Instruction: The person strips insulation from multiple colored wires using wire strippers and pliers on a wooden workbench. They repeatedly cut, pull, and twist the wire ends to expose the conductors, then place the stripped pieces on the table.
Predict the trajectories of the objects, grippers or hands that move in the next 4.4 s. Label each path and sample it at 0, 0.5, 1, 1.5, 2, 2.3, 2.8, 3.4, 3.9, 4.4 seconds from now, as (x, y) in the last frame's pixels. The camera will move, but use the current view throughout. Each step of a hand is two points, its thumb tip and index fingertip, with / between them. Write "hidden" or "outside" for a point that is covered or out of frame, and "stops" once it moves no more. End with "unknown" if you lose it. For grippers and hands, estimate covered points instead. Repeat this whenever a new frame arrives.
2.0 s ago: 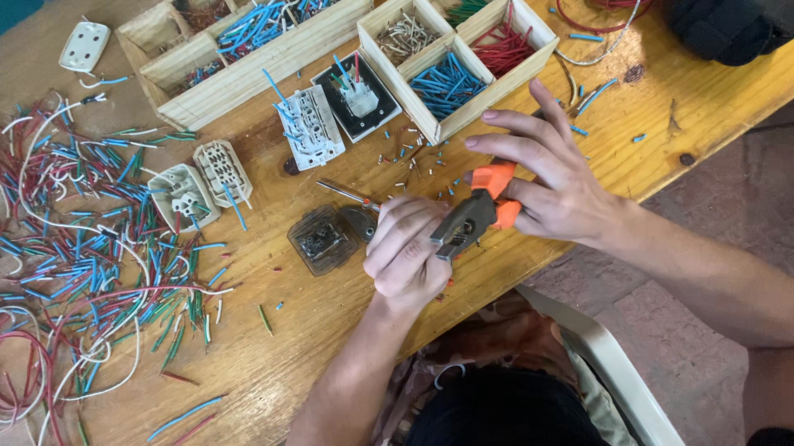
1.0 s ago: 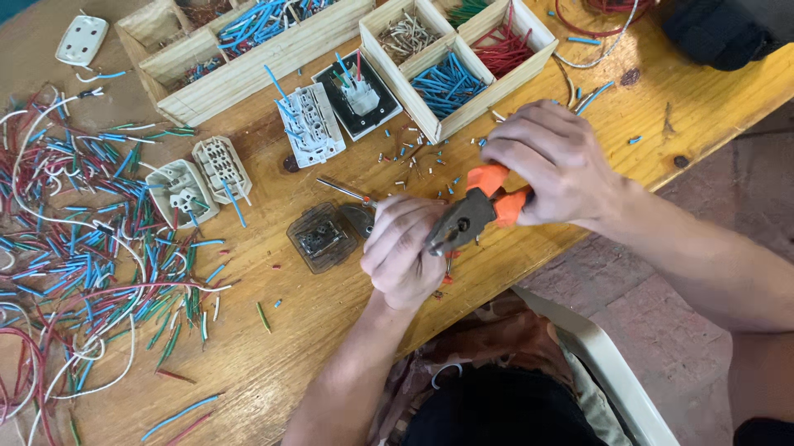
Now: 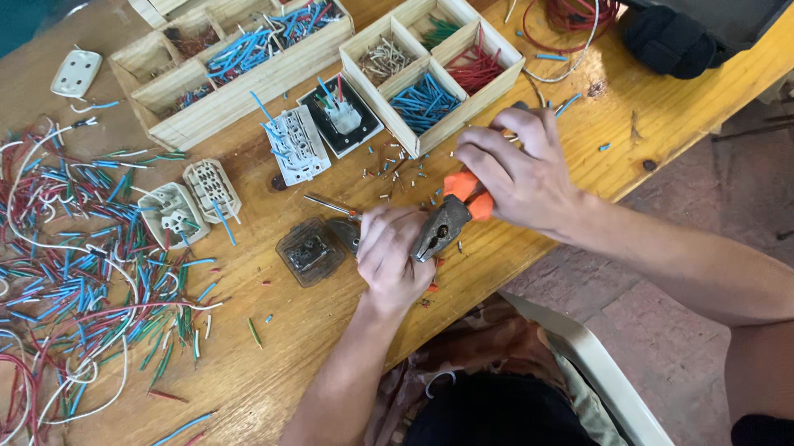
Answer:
orange and black combination pliers: (469, 196) (465, 195) (465, 193) (462, 194) (466, 195) (470, 161) (476, 172) (460, 181) stops
orange-handled pruning shears: (375, 249) (375, 249) (375, 249) (375, 249) (375, 249) (375, 249) (375, 249) (375, 249) (323, 270) (317, 265)
short green wire piece: hidden hidden hidden hidden hidden (404, 188) (388, 189) (308, 215) (283, 220) (311, 225)
left hand: (422, 223)/(432, 224) (432, 229)/(437, 230) (425, 226)/(432, 224) (423, 223)/(429, 222) (419, 209)/(430, 209) (402, 193)/(416, 188) (378, 182)/(394, 181) (316, 220)/(309, 214) (287, 224)/(297, 217) (317, 232)/(320, 225)
right hand: (467, 154)/(460, 155) (445, 164)/(441, 149) (450, 158)/(442, 150) (444, 171)/(444, 159) (459, 187)/(458, 181) (474, 176)/(470, 166) (475, 195)/(469, 180) (410, 244)/(412, 205) (400, 277)/(384, 239) (418, 275)/(380, 214)

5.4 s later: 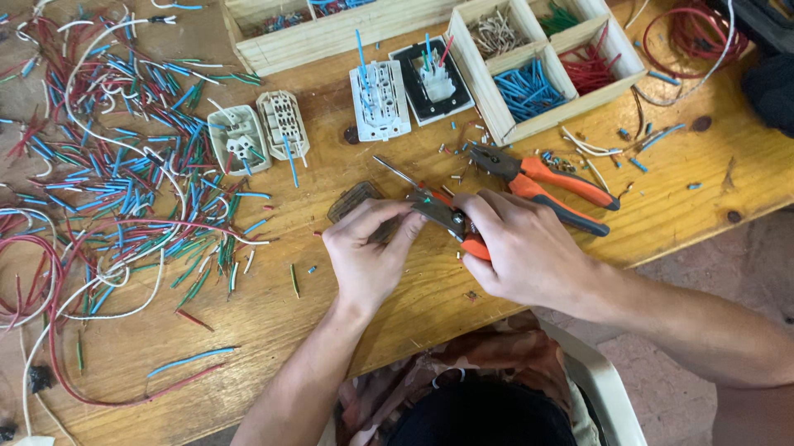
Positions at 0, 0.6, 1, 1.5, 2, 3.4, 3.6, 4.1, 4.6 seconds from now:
orange-handled pruning shears: (469, 235) (463, 234) (456, 233) (454, 235) (455, 238) (486, 247) (482, 234) (498, 240) (501, 235)
short green wire piece: (422, 201) (418, 201) (413, 201) (413, 202) (412, 204) (444, 254) (436, 229) (450, 248) (447, 233)
left hand: (425, 210)/(416, 207) (417, 206)/(414, 204) (408, 207)/(409, 205) (407, 206)/(409, 208) (406, 210)/(409, 211) (437, 269)/(453, 274) (433, 240)/(440, 239) (442, 259)/(458, 271) (443, 247)/(456, 259)
right hand: (476, 242)/(459, 212) (464, 250)/(451, 219) (462, 252)/(445, 219) (460, 248)/(447, 222) (462, 245)/(448, 220) (472, 232)/(456, 225) (474, 219)/(457, 206) (488, 220)/(473, 214) (497, 229)/(466, 214)

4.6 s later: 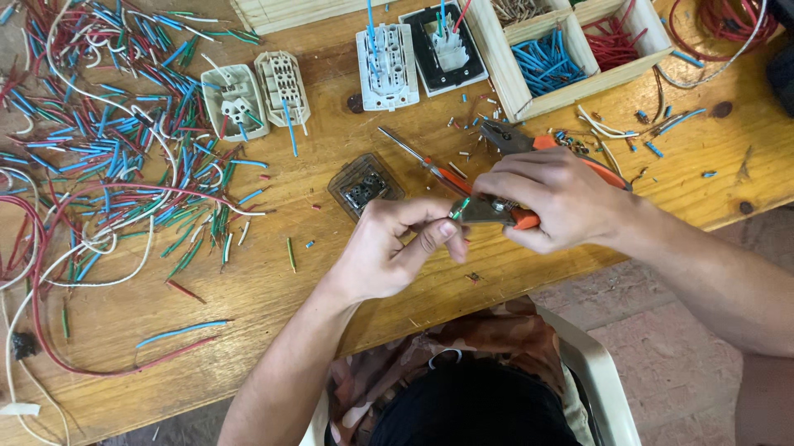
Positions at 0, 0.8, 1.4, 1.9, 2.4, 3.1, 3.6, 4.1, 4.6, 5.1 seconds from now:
orange and black combination pliers: (550, 151) (550, 151) (550, 151) (550, 151) (550, 151) (545, 168) (577, 194) (553, 188) stops
orange-handled pruning shears: (514, 214) (513, 181) (518, 128) (570, 100) (512, 145) (486, 194) stops
short green wire piece: (459, 209) (445, 186) (446, 205) (428, 175) (440, 180) (431, 194) (440, 207) (444, 217) (458, 211) (457, 208)
left hand: (454, 224)/(467, 238) (442, 205)/(460, 194) (446, 213)/(459, 210) (429, 186)/(443, 187) (430, 195)/(446, 188) (441, 193)/(447, 187) (456, 207)/(458, 202) (460, 214)/(462, 216) (463, 214)/(464, 216) (460, 211)/(462, 209)
right hand: (509, 209)/(477, 191) (492, 199)/(472, 170) (458, 157)/(462, 113) (549, 74)/(526, 79) (509, 145)/(474, 139) (541, 190)/(555, 140) (608, 182)/(576, 145) (594, 162)/(561, 147) (578, 145)/(566, 145) (574, 146)/(560, 146)

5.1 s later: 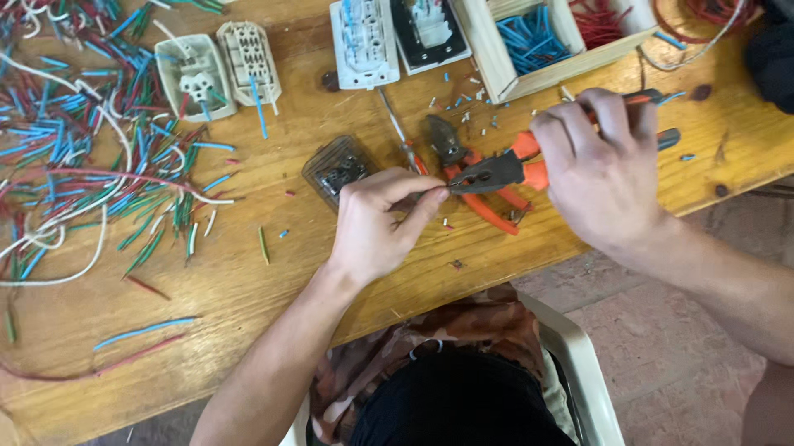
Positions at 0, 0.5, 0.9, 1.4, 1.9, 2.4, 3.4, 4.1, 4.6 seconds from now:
short green wire piece: (439, 188) (441, 190) (437, 189) (438, 189) (421, 196) (421, 199) (439, 188) (433, 186) (428, 192)
left hand: (443, 192)/(445, 190) (433, 188)/(438, 204) (434, 191)/(438, 205) (440, 196)/(441, 188) (436, 192)/(437, 197) (438, 196)/(438, 190) (440, 195)/(443, 196) (431, 190)/(436, 207) (439, 192)/(440, 197)
right hand: (558, 123)/(544, 123) (571, 134)/(543, 125) (565, 139)/(538, 130) (552, 137)/(540, 133) (559, 155)/(535, 143) (543, 150)/(532, 143) (565, 145)/(542, 137) (552, 138)/(533, 126) (552, 140)/(534, 135)

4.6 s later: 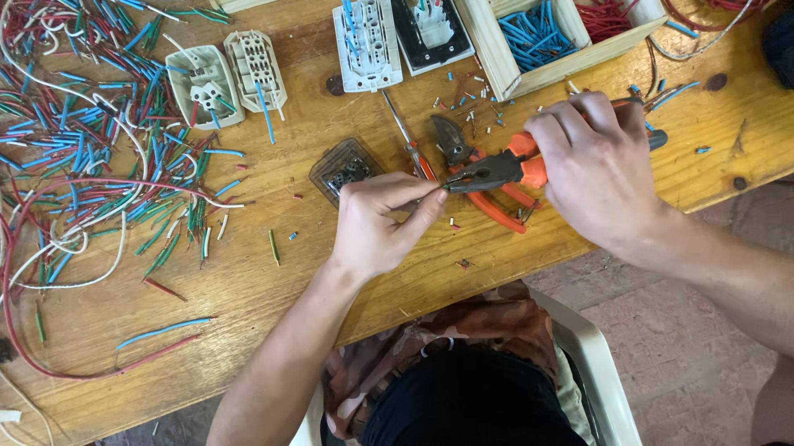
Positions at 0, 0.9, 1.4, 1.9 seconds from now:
right hand: (560, 137)/(541, 133) (572, 136)/(547, 131) (568, 139)/(547, 135) (581, 139)/(550, 135)

